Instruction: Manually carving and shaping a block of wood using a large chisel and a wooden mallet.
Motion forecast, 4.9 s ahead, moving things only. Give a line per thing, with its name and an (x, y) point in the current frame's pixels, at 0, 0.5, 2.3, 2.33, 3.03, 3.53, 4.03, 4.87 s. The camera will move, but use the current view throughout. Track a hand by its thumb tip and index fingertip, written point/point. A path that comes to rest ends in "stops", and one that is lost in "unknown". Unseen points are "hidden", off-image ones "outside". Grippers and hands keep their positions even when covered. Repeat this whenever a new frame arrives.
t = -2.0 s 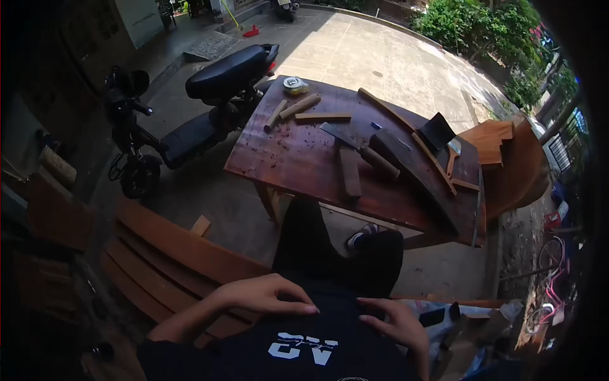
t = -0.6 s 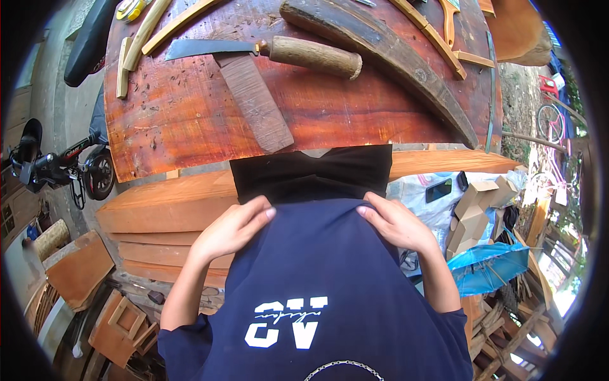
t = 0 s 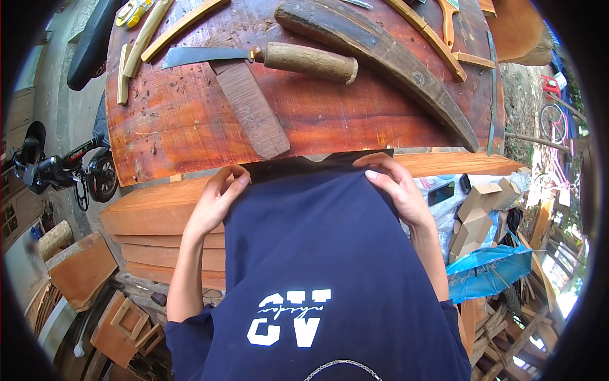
large chisel with wooden handle: (259, 54) (259, 54) (258, 68) (257, 68) (262, 66) (283, 66) (306, 68) (307, 56)
dark rectangular wood block: (251, 109) (251, 109) (222, 94) (222, 93) (232, 78) (242, 80) stops
left hand: (250, 178)/(251, 183) (256, 193)/(263, 205) (249, 120)/(214, 91) (249, 118)/(213, 88) (252, 82)/(219, 59) (265, 95)/(237, 61) (312, 89)/(297, 56) (292, 88)/(288, 61)
right hand: (372, 171)/(360, 167) (360, 185)/(355, 171) (310, 90)/(273, 60) (309, 90)/(274, 60) (311, 90)/(281, 60) (328, 91)/(317, 43) (330, 91)/(336, 51) (325, 98)/(325, 53)

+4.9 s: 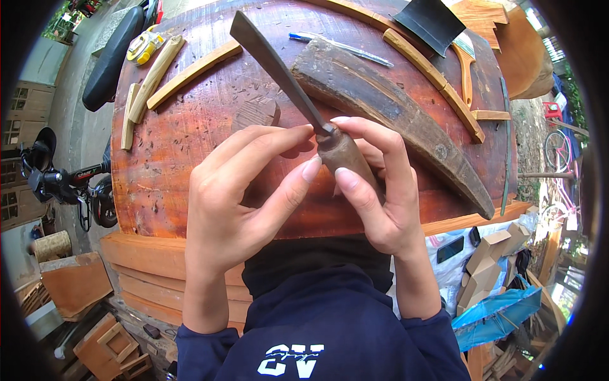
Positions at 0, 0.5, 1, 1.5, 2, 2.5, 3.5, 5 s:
large chisel with wooden handle: (326, 132) (330, 135) (332, 139) (348, 125) (353, 191) (297, 198) (288, 180) (396, 276)
dark rectangular wood block: (249, 138) (249, 138) (249, 138) (253, 144) (248, 155) (245, 192) (263, 185) (222, 200)
left hand: (307, 165)/(304, 132) (307, 165)/(309, 136) (309, 164)/(311, 139) (282, 151)/(267, 109) (260, 169)/(223, 113) (301, 233)/(247, 178) (338, 212)/(317, 139) (82, 150)/(153, 247)
right hand: (342, 177)/(346, 124) (335, 180)/(343, 124) (345, 181)/(344, 131) (347, 176)/(357, 118) (364, 238)/(363, 177) (337, 241)/(345, 190) (366, 216)/(406, 109) (563, 300)/(539, 283)

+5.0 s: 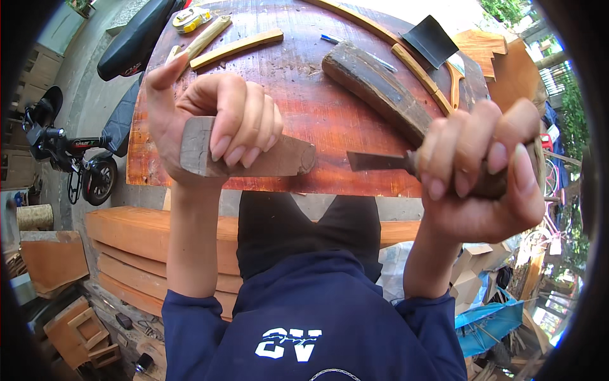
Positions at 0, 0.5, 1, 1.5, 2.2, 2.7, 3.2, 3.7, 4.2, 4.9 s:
large chisel with wooden handle: (411, 163) (370, 153) (395, 160) (358, 152) (393, 145) (330, 162) (379, 153) (317, 160) (390, 158) (355, 164)
dark rectangular wood block: (249, 150) (257, 162) (270, 174) (259, 175) (249, 178) (234, 184) (241, 184) (235, 191) (244, 196) (243, 194)
left hand: (165, 54)/(205, 148) (236, 40)/(266, 168) (269, 59)/(289, 177) (257, 74)/(277, 189) (207, 79)/(245, 194) (193, 81)/(241, 200) (218, 87)/(254, 202) (224, 94)/(263, 208) (246, 119)/(278, 213) (244, 111)/(276, 212)
right hand: (528, 154)/(506, 154) (511, 123)/(495, 145) (508, 161)/(498, 150) (407, 136)/(417, 136) (523, 133)/(508, 136) (439, 141)/(450, 140) (528, 149)/(519, 154) (439, 149)/(452, 146) (558, 199)/(545, 183) (512, 191)/(518, 169)

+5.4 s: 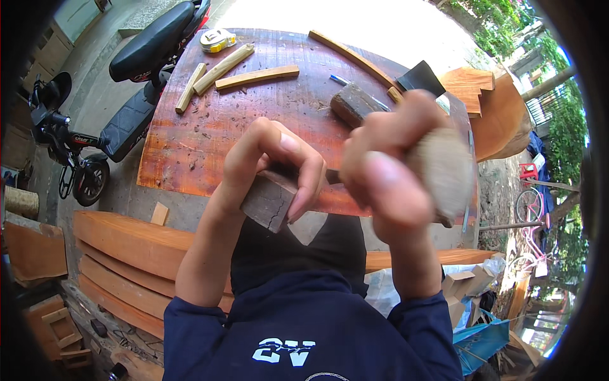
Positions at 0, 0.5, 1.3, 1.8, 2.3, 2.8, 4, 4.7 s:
large chisel with wooden handle: (366, 176) (375, 175) (374, 180) (382, 180) (367, 165) (371, 169) (416, 184) (394, 177)
dark rectangular wood block: (278, 195) (278, 197) (279, 200) (273, 202) (271, 200) (269, 199) (337, 181) (346, 178)
right hand: (377, 154)/(402, 155) (372, 145)/(397, 146) (351, 172)/(380, 161) (366, 156)/(399, 150) (343, 147)/(361, 146) (383, 142)/(398, 142) (476, 186)/(462, 176) (464, 182)/(447, 173)

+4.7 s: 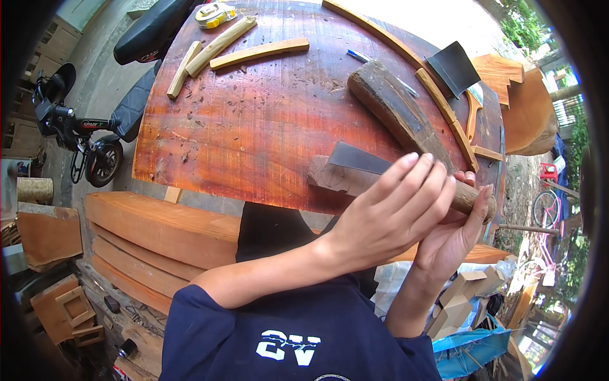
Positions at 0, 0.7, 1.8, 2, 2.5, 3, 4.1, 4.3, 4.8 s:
large chisel with wooden handle: (419, 179) (409, 183) (409, 170) (411, 171) (408, 159) (415, 155) (401, 141) (391, 150) (404, 179)
long curved dark wooden mallet: (414, 129) (420, 134) (495, 231) (508, 250) (507, 242) (489, 235) (489, 241) (499, 243) (492, 246)
left hand: (431, 213)/(452, 181) (433, 193)/(436, 165) (433, 165)/(429, 149) (430, 163)/(426, 149) (435, 158)/(421, 138) (445, 160)/(425, 138) (437, 155)/(416, 129) (431, 155)/(412, 135) (422, 216)/(425, 193)
right hand: (496, 196)/(478, 182) (483, 198)/(487, 175) (501, 275)/(498, 239) (507, 269)/(502, 242) (503, 268)/(509, 237) (480, 263)/(489, 232) (492, 257)/(493, 233) (502, 257)/(497, 234) (495, 260)/(485, 241)

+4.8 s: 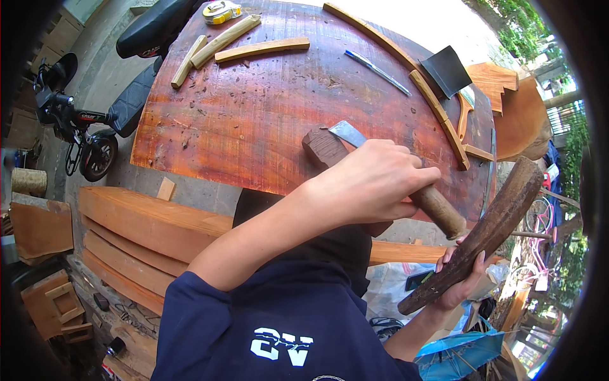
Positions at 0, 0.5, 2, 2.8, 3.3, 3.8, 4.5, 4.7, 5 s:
large chisel with wooden handle: (397, 171) (392, 172) (409, 157) (400, 145) (388, 138) (380, 132) (376, 139) (391, 153) (398, 146)
long curved dark wooden mallet: (483, 240) (480, 242) (487, 260) (480, 276) (493, 269) (481, 246) (452, 222) stops
left hand: (414, 208)/(417, 186) (411, 196)/(409, 176) (455, 192)/(420, 160) (452, 178)/(410, 150) (448, 163)/(399, 144) (441, 146)/(395, 130) (435, 149)/(393, 137) (432, 183)/(394, 151) (437, 192)/(409, 152)
right hand: (487, 255)/(477, 237) (486, 255)/(474, 238) (494, 269)/(483, 247) (495, 281)/(479, 255) (506, 275)/(493, 251) (482, 266)/(485, 239) (463, 233)/(472, 209) (467, 233)/(476, 210) (460, 232)/(466, 209)

